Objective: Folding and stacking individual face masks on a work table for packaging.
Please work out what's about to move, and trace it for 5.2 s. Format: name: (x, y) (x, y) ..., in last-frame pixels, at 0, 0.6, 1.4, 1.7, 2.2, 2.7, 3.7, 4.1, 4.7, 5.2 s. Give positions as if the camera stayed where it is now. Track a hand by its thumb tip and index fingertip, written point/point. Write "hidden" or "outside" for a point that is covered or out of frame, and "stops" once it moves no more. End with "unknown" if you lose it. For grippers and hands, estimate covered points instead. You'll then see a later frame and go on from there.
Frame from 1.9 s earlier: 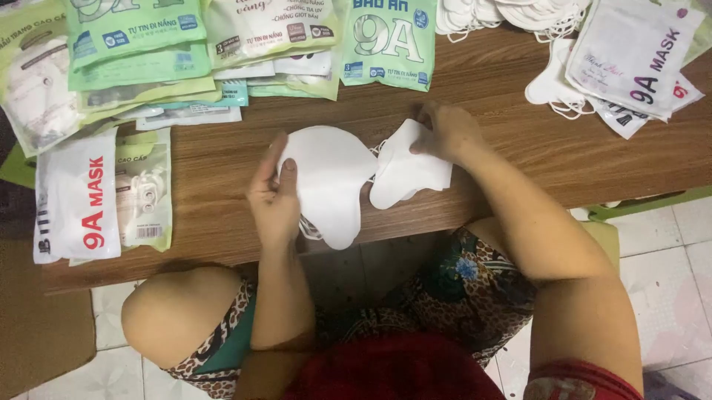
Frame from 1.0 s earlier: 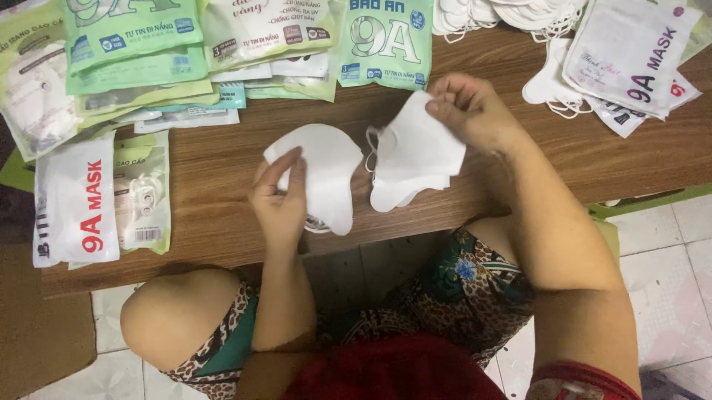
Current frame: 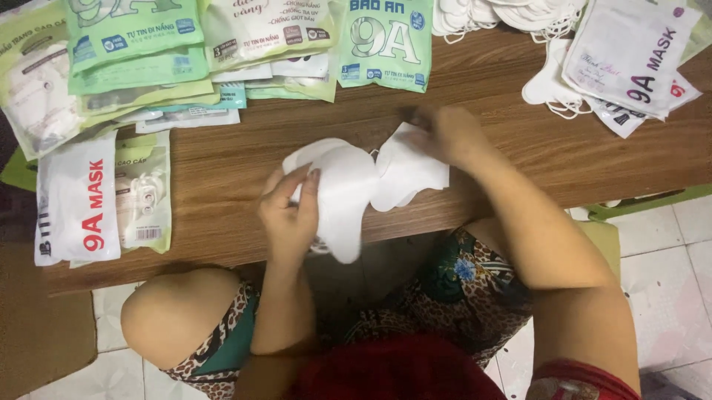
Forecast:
stack of white face masks: (334, 194) (334, 191) (329, 190) (352, 196) (353, 200) (335, 197) (310, 175) (351, 196) (360, 200) (322, 178)
white folded face mask: (409, 167) (409, 168) (398, 194) (375, 204) (372, 205) (341, 200) (317, 177) hidden hidden hidden
white folded face mask: hidden hidden hidden (431, 148) (431, 148) (431, 148) (408, 146) (371, 197) (367, 199) (326, 177)
left hand: (316, 175)/(316, 171) (314, 173)/(316, 171) (312, 170)/(316, 168) (331, 173)/(337, 170) (341, 174)/(348, 171) (305, 176)/(305, 173) (295, 164)/(291, 159) (335, 175)/(338, 173) (345, 175)/(347, 170) (293, 162)/(289, 157)
right hand: (407, 140)/(412, 126) (413, 154)/(424, 130) (393, 155)/(388, 153) (371, 167)/(367, 162) (366, 167)/(366, 164) (412, 123)/(414, 117) (415, 135)/(422, 124) (375, 178)/(378, 169) (368, 181)/(370, 170) (364, 185)/(368, 145)

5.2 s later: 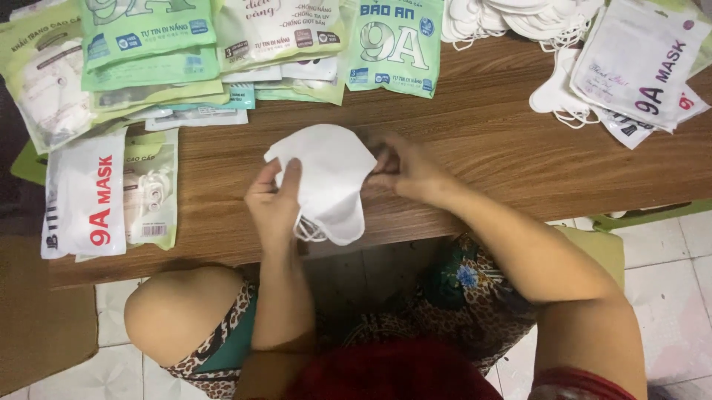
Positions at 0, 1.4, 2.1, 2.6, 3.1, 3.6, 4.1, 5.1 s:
stack of white face masks: (327, 180) (367, 180) (359, 192) (337, 169) (337, 170) stops
left hand: (298, 163)/(294, 158) (319, 166)/(347, 173) (352, 182)/(340, 166) (312, 152)/(329, 143) (313, 150)/(334, 142) stops
right hand: (368, 188)/(373, 148) (362, 205)/(360, 187) (373, 199)/(366, 174) (384, 167)/(374, 142) (383, 167)/(374, 141) (383, 167)/(369, 155) (378, 170)/(371, 159) (376, 168)/(370, 149)

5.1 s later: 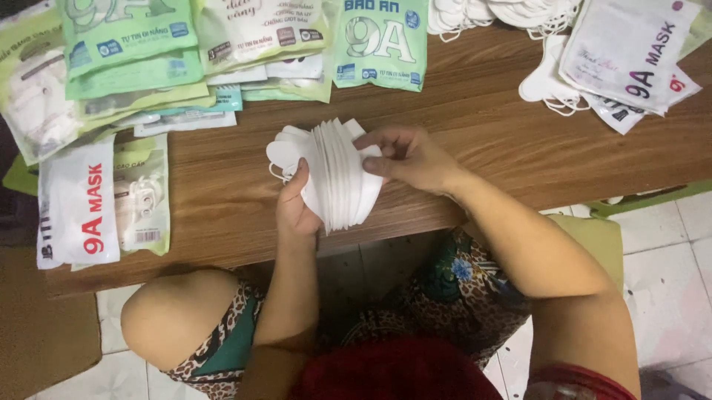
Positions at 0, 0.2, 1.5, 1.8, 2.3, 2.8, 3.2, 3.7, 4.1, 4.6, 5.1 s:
right hand: (369, 164)/(362, 145) (370, 166)/(364, 145) (366, 158)/(351, 122) (366, 159)/(356, 137) (365, 149)/(354, 118) (369, 149)/(356, 122) (370, 147)/(356, 134) (363, 156)/(353, 121) (363, 163)/(356, 137) (367, 151)/(358, 127) (363, 153)/(354, 113)

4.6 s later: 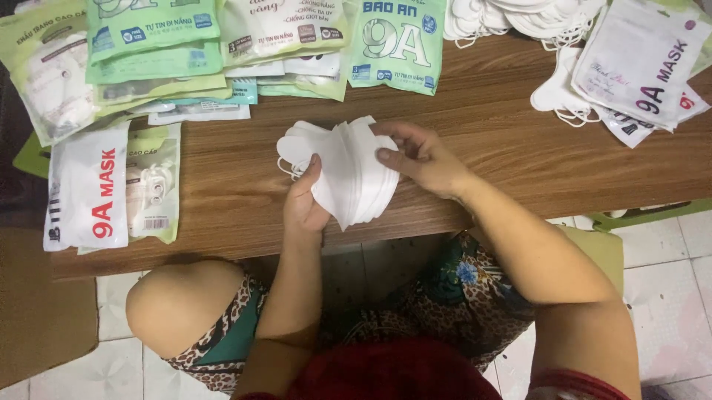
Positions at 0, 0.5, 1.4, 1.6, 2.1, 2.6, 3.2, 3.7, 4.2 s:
stack of white face masks: (345, 170) (346, 171) (345, 169) (345, 169) (344, 169) (399, 101) (340, 149) (318, 142) (364, 141)
white folded face mask: hidden hidden hidden hidden hidden (392, 159) (392, 159) (413, 135) (497, 121)
left hand: (316, 151)/(334, 141) (316, 154)/(333, 143) (315, 152)/(329, 139) (317, 153)/(329, 139) (321, 154)/(329, 140) (349, 166)/(302, 141) (351, 158)/(322, 142) (328, 166)/(314, 143) (356, 174)/(344, 144)
right hand: (380, 151)/(371, 127) (376, 153)/(368, 113) (377, 159)/(366, 133) (380, 155)/(370, 121) (377, 157)/(366, 133) (442, 129)/(434, 93) (369, 158)/(377, 134) (415, 164)/(404, 148) (448, 134)/(450, 117)

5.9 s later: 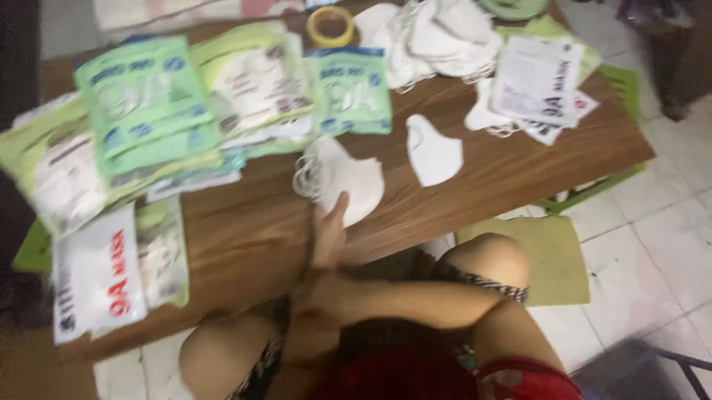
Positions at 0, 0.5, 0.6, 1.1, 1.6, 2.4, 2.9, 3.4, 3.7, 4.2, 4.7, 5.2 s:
stack of white face masks: (343, 180) (352, 181) (354, 181) (354, 181) (348, 194) (265, 196) (337, 210) (377, 227) (437, 162) stops
white bag with purple 9A MASK lettering: (537, 80) (542, 80) (543, 84) (556, 90) (540, 129) (392, 183) (378, 174) (378, 174) (357, 196) (320, 208) (314, 206) (301, 186)
white bag with red 9A MASK lettering: hidden hidden hidden hidden (504, 115) (514, 138) stops
left hand: (349, 188)/(332, 185) (361, 191)/(343, 188) (362, 190)/(346, 187) (358, 193)/(347, 187) (348, 207)/(337, 198) (280, 203)/(262, 189) (343, 226)/(322, 222) (359, 221)/(332, 200) (365, 230)/(342, 202) (338, 220)/(335, 203) (363, 226)/(358, 189) (287, 238)/(279, 231)
right hand: (301, 320)/(300, 317) (541, 125)/(543, 113) (540, 128)/(543, 115) (535, 131)/(542, 121) (487, 141)/(502, 133) (342, 202)/(343, 193) (351, 228)/(343, 218) (394, 226)/(387, 215) (447, 185)/(451, 168) (446, 178)/(454, 159) stops

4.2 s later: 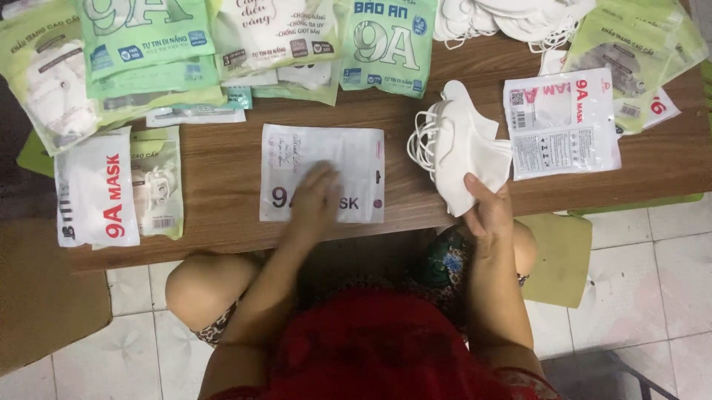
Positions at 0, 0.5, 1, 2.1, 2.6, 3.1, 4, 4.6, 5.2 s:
stack of white face masks: (464, 150) (466, 148) (465, 150) (455, 150) (350, 196) (354, 203) (348, 207) (356, 200) (358, 196)
white bag with purple 9A MASK lettering: (323, 174) (317, 171) (302, 153) (282, 180) (292, 183) (287, 191) (273, 186) (289, 176) (302, 180)
left hand: (340, 190)/(340, 172) (366, 199)/(367, 160) (280, 208)/(273, 200) (315, 212)/(314, 207) (344, 198)/(334, 187) (323, 189)/(322, 189) (301, 188)/(307, 193) (326, 192)/(322, 186) (346, 194)/(343, 187)
right hand: (465, 171)/(481, 151) (466, 172)/(482, 154) (464, 173)/(480, 158) (454, 171)/(471, 157) (367, 202)/(365, 178) (374, 202)/(365, 179) (370, 210)/(355, 186) (361, 200)/(361, 177) (346, 203)/(351, 191)

